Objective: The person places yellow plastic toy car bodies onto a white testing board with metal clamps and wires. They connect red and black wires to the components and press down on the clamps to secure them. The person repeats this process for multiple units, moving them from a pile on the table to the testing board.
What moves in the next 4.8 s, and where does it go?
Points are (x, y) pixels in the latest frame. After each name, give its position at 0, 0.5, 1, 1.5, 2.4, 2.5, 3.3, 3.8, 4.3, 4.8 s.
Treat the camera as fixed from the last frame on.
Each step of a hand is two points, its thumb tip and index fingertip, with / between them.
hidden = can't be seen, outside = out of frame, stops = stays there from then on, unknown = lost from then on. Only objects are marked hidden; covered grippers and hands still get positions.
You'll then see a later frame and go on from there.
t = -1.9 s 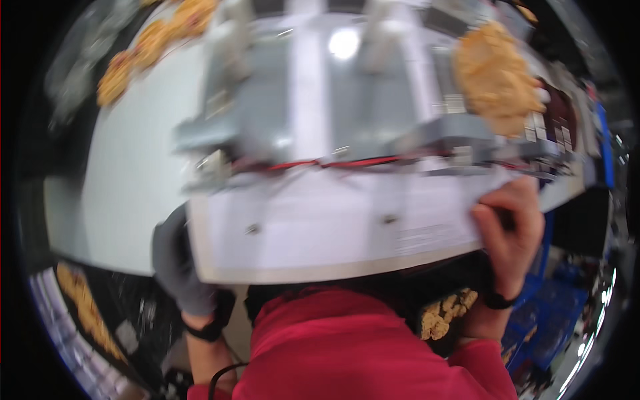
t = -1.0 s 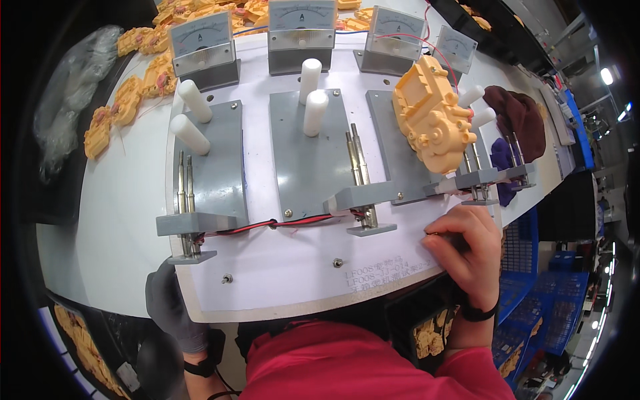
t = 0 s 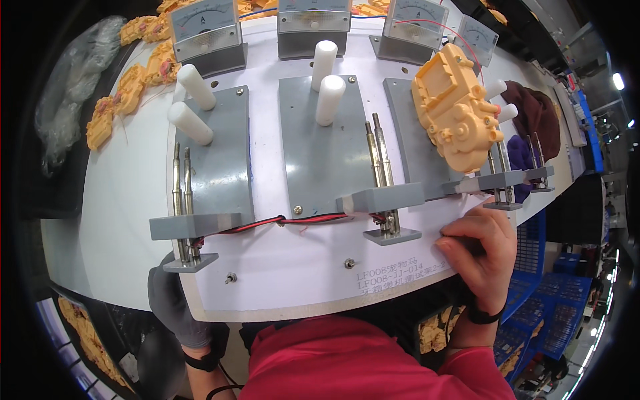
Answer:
left hand: (194, 277)/(177, 255) (194, 266)/(187, 252) stops
right hand: (435, 243)/(451, 231) (461, 233)/(469, 229) (461, 232)/(469, 228) (461, 231)/(468, 229) (471, 226)/(470, 224) (472, 226)/(471, 224) (466, 228)/(469, 222) stops

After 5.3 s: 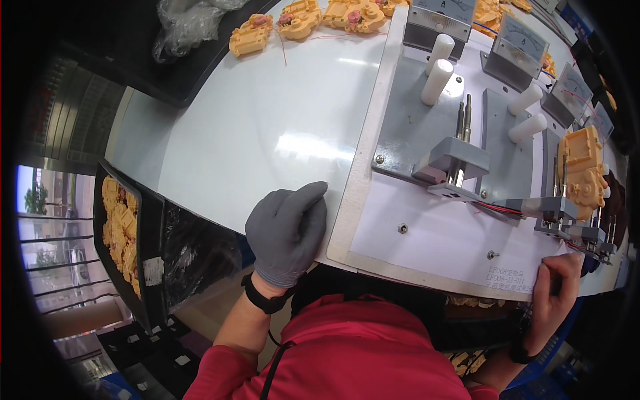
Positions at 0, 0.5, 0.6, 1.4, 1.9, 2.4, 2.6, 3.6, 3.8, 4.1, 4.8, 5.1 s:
gray sliding probe clamp: (552, 230) (552, 230) (552, 230) (552, 230) (552, 230) (552, 230) (552, 230) (552, 230) (552, 230) (552, 230) (552, 230) (542, 178)
left hand: (316, 203)/(319, 186) (315, 202)/(319, 186) (314, 202)/(319, 186) (315, 202)/(318, 186) (314, 202)/(318, 186) (305, 207)/(301, 184) (311, 207)/(299, 179) (302, 191)/(285, 160) (301, 197)/(284, 163) (307, 200)/(289, 166) (272, 156)/(284, 123) (575, 216)/(629, 177)
right hand: (543, 271)/(548, 266) (542, 271)/(548, 264) (542, 272)/(548, 265) (541, 271)/(547, 269) (541, 273)/(551, 265) (544, 262)/(554, 254) (554, 260)/(558, 259) (527, 262)/(531, 259) (527, 259)/(532, 256) (530, 256)/(534, 255) (561, 264)/(579, 246) (567, 244)/(586, 223)

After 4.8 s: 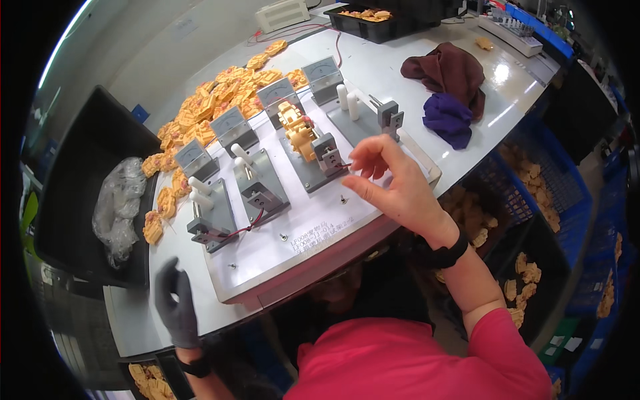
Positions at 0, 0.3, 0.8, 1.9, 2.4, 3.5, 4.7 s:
yellow plastic toy body: (167, 203) (167, 203) (167, 203) (167, 203) (173, 194) (161, 261) (184, 188)
gray sliding probe clamp: (207, 236) (207, 236) (207, 236) (207, 236) (207, 236) (219, 232) (219, 241)
left hand: (182, 274)/(177, 258) (221, 196)/(223, 142) (291, 141)/(303, 131) (203, 292)/(198, 271) (188, 204)/(171, 185) (142, 281)/(162, 254) (175, 215)/(177, 194)
right hand: (346, 184)/(355, 156) (331, 172)/(336, 143) (327, 188)/(330, 162) (533, 292)/(530, 296) (488, 248)/(487, 244) (225, 252)/(219, 219) (223, 266)/(216, 240)

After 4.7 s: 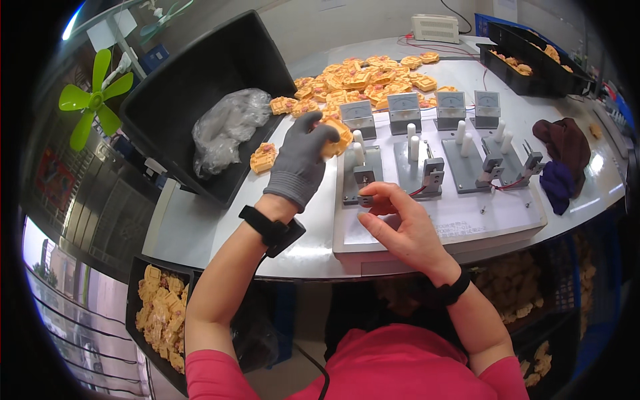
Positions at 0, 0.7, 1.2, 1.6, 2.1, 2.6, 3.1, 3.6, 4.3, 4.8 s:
yellow plastic toy body: (333, 137) (352, 148) (358, 149) stops
yellow plastic toy body: (320, 136) (320, 136) (320, 140) (314, 139) (262, 153) (279, 171) (308, 173) (358, 142) (409, 139) (417, 139)
gray sliding probe clamp: (434, 177) (434, 177) (434, 177) (434, 177) (434, 177) (433, 179) (433, 179) (435, 189) (431, 193) (431, 184)
left hand: (313, 156)/(330, 138) (356, 186)/(388, 143) (306, 154)/(305, 122) (310, 153)/(305, 139) (265, 175)/(272, 153) (284, 195)/(283, 162) (312, 202)/(300, 159) (340, 144)/(360, 127) (387, 150)/(432, 128) (294, 122)/(298, 83)
right hand: (363, 220)/(364, 194) (362, 223)/(364, 195) (370, 232)/(376, 229) (371, 233)/(377, 229) (386, 223)/(386, 211) (428, 193)/(438, 167) (424, 199)/(436, 169) (422, 200)/(431, 181) (419, 203)/(426, 185) (425, 204)/(442, 173)

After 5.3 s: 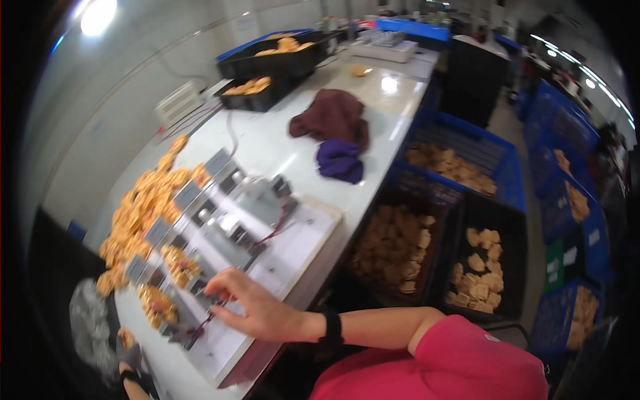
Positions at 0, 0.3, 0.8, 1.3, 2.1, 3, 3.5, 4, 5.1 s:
yellow plastic toy body: (126, 339) (129, 340) (120, 350) (184, 343) (180, 319) (181, 292) (192, 211) (218, 230) (220, 223)
gray sliding probe clamp: (243, 238) (243, 238) (243, 238) (243, 238) (248, 238) (253, 243) (256, 246) (255, 250) (247, 238)
left hand: (133, 335)/(123, 324) (134, 338)/(123, 332) (111, 370)/(117, 354) (221, 377)/(201, 340) (153, 331)/(193, 312) (198, 331)/(169, 280) (208, 218)/(181, 200) (229, 234)/(218, 215) (213, 373)/(205, 368)
right hand: (216, 311)/(210, 291) (216, 313)/(209, 292) (215, 329)/(201, 303) (225, 385)/(189, 321) (253, 247)/(248, 222) (255, 252)/(252, 236) (255, 257)/(255, 241) (256, 259)/(254, 243) (283, 257)/(282, 254)

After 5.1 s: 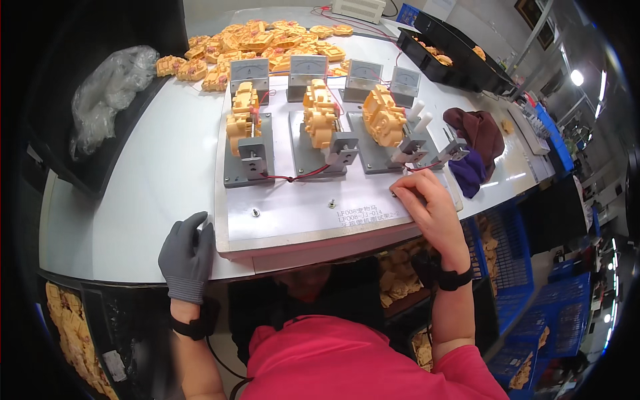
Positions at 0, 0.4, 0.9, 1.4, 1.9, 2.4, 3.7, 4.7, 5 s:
right hand: (402, 191)/(400, 188) (405, 188)/(402, 186) (411, 192)/(408, 186) (407, 109)/(416, 99) (386, 118)/(407, 94) (396, 106)/(404, 78) (264, 309)/(252, 279) (231, 142)/(238, 118) (230, 136)/(238, 114)

